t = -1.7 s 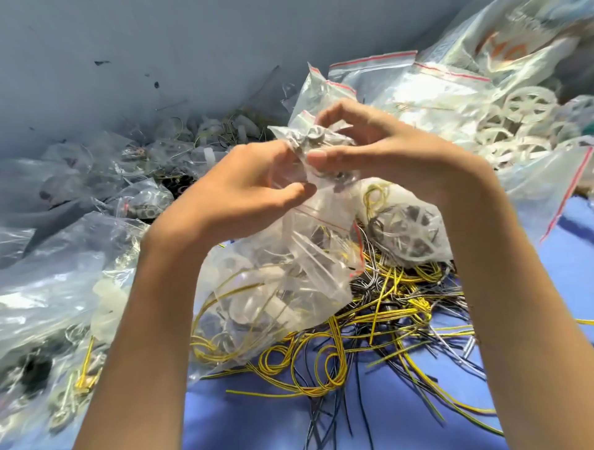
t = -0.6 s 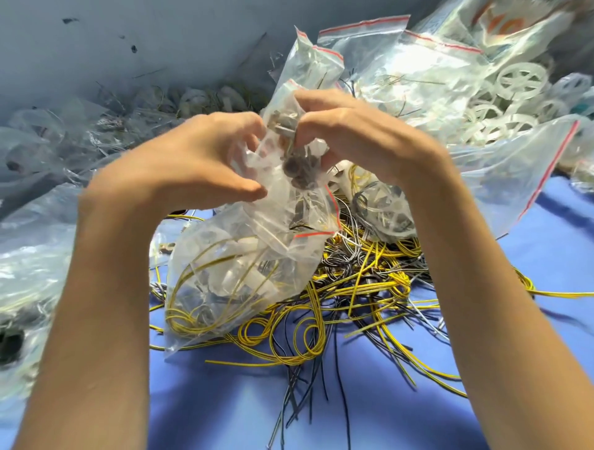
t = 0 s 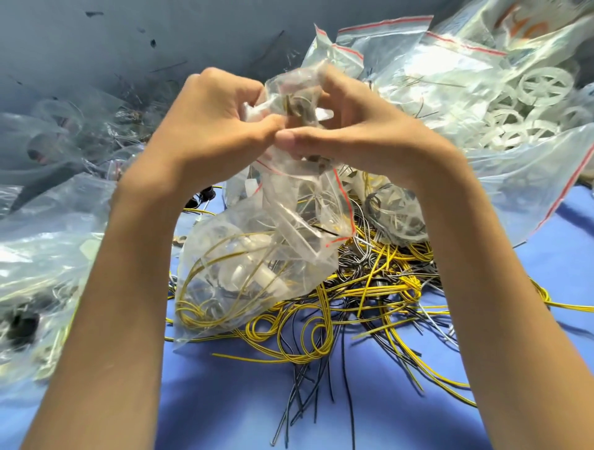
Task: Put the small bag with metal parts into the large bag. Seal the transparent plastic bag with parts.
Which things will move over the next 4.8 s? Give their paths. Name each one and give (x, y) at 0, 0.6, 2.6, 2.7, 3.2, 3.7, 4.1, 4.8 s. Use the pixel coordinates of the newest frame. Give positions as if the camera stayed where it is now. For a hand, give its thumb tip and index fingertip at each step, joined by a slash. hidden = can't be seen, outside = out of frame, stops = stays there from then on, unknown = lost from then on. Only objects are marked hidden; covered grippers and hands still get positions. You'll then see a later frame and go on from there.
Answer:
small clear bag of metal parts: (297, 125) (311, 115) (275, 234) (274, 231) (273, 233) (259, 226) (270, 230) (270, 228)
large zip bag filled with parts: (260, 251) (272, 247) (270, 213) (271, 215) (270, 221) (256, 202) (268, 213) (269, 215)
left hand: (292, 116)/(264, 141) (295, 67)/(310, 99) (223, 88)/(227, 102) (239, 86)/(241, 109) (246, 117)/(245, 130) (193, 72)/(194, 82) (235, 102)/(240, 114) (241, 98)/(241, 107)
right hand: (276, 139)/(279, 107) (278, 148)/(281, 108) (352, 135)/(342, 135) (357, 140)/(348, 138) (355, 171)/(357, 174) (344, 133)/(348, 133) (342, 127)/(339, 127) (340, 134)/(336, 138)

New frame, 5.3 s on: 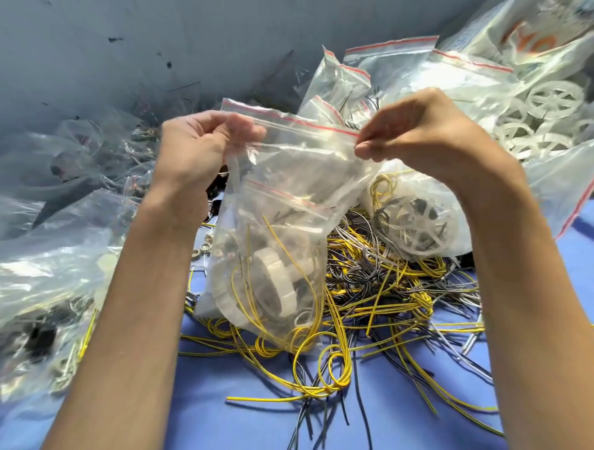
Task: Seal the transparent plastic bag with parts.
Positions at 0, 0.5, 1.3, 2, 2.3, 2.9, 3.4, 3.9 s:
small clear bag of metal parts: (278, 241) (286, 244) (286, 247) (288, 249) (286, 250) (288, 251) stops
large zip bag filled with parts: (278, 225) (283, 231) (282, 241) (282, 246) (279, 245) (282, 254) (279, 248) (278, 244)
left hand: (239, 113)/(253, 124) (273, 124)/(270, 127) (282, 155)/(273, 143) (295, 165)/(312, 157) (307, 157)/(309, 159) (311, 194)/(308, 185) (310, 175)/(311, 163) (301, 150)/(302, 151)
right hand: (352, 154)/(352, 142) (343, 147)/(342, 156) (337, 161)/(333, 160) (318, 160)/(313, 161) (312, 158)/(315, 168) (324, 189)/(314, 177) (300, 167)/(300, 165) (307, 160)/(309, 152)

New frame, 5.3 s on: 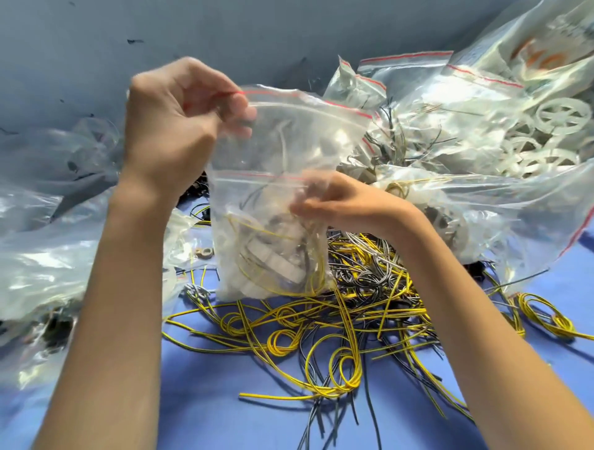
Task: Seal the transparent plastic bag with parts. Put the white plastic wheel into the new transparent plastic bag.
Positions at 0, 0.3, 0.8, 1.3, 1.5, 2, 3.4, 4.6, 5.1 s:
large zip bag filled with parts: (278, 195) (365, 110) (374, 128) (381, 116) stops
new clear zip bag with red seal: (60, 255) (60, 255) (63, 254) (203, 214) (270, 224) (279, 180) (269, 173) (254, 177) (262, 206)
white plastic spoked wheel: (144, 281) (144, 281) (144, 281) (144, 281) (144, 281) (144, 281) hidden (109, 283) (299, 146)
left hand: (241, 103)/(240, 96) (260, 145)/(256, 146) (198, 230)/(177, 212) (275, 172)/(284, 168) (356, 197)/(338, 191) (317, 163)/(295, 160) (244, 126)/(244, 101) (302, 223)/(314, 190) (286, 194)/(305, 175)
right hand: (294, 209)/(297, 208) (395, 90)/(415, 84) (333, 158)/(343, 111) (276, 142)/(274, 168) (317, 153)/(311, 161) (295, 149)/(290, 154) (335, 178)/(330, 192) (98, 252)/(86, 219) (314, 124)/(303, 121)

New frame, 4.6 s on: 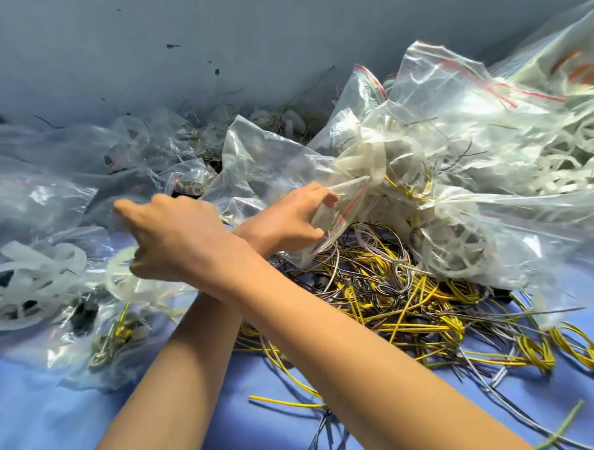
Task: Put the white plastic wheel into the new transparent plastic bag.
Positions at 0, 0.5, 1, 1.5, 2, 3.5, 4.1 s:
new clear zip bag with red seal: (278, 181) (285, 210) (288, 203) (277, 199) (300, 185) (265, 208) (281, 218)
white plastic spoked wheel: (137, 274) (327, 153) (309, 190) (286, 204) hidden (239, 225) (258, 234)
white plastic spoked wheel: (42, 278) (42, 278) (42, 278) (42, 278) (42, 278) (298, 146) (293, 212)
left hand: (322, 229)/(336, 197) (309, 199)/(330, 182) (295, 186)/(325, 152) (281, 150)/(305, 121) (294, 186)/(287, 168) (263, 158)/(298, 136) (292, 163)/(340, 145)
right hand: (129, 243)/(121, 212) (343, 132)/(332, 129) (317, 147)/(323, 155) (300, 168)/(294, 149) (208, 156)/(208, 169) (316, 138)/(316, 153) (299, 208)/(297, 221)

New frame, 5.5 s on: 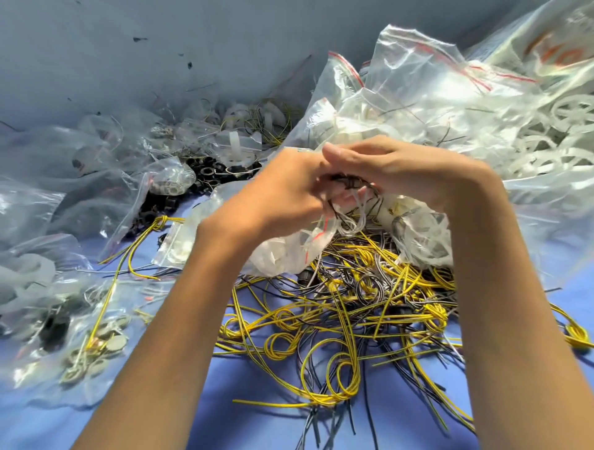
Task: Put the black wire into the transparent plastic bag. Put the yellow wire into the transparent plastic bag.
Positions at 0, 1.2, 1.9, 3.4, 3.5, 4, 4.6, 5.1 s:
new clear zip bag with red seal: (269, 241) (279, 231) (276, 228) (284, 227) (285, 221) (276, 227) stops
white plastic spoked wheel: (278, 252) (273, 245) (272, 237) (261, 248) (258, 252) stops
black wire bundle: (351, 187) (307, 180) (303, 205) hidden hidden hidden hidden hidden
yellow wire bundle: hidden hidden hidden hidden hidden (381, 254) (381, 254) (364, 238)
left hand: (349, 190)/(361, 187) (288, 203)/(299, 190) (292, 170)/(318, 154) (313, 147)/(356, 140) (314, 145)/(352, 135) (263, 198)/(282, 190) (267, 195)/(286, 189) (274, 188)/(290, 182)
right hand: (320, 151)/(313, 190) (319, 182)/(308, 177) (311, 203)/(293, 201) (283, 208)/(278, 205) (269, 207)/(262, 199) (375, 249)/(376, 244) (362, 249)/(364, 238) (350, 229)/(378, 222)

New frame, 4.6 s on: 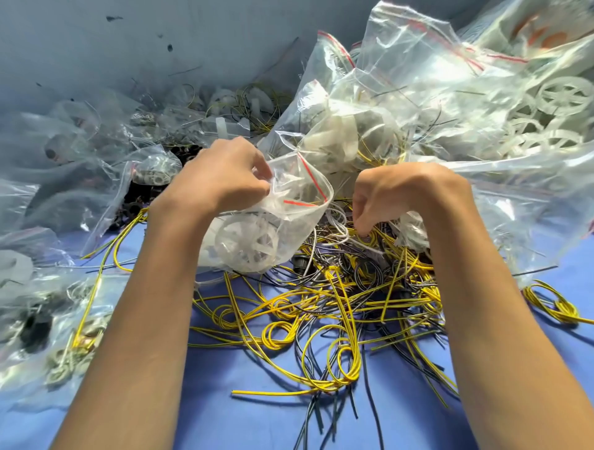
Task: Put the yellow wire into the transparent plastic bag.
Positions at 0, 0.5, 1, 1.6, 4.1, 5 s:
new clear zip bag with red seal: (271, 213) (270, 211) (265, 216) (263, 218) (212, 195) (216, 180)
white plastic spoked wheel: (237, 241) (235, 241) (230, 240) (225, 239) (179, 215) (180, 210)
white plastic spoked wheel: (254, 241) (253, 240) (251, 239) (247, 238) (203, 209) (200, 208)
yellow wire bundle: (376, 238) (360, 222) (350, 112) (329, 89) (211, 198) (214, 203)
left hand: (259, 180)/(278, 175) (266, 173)/(282, 167) (311, 164)/(322, 150) (316, 168)/(314, 170) (187, 125)/(234, 119) (179, 133)/(213, 108)
right hand: (357, 235)/(359, 223) (345, 214)/(374, 206) (355, 85)/(369, 89) (293, 82)/(279, 103) (195, 177)/(205, 172) (280, 248)/(273, 233)

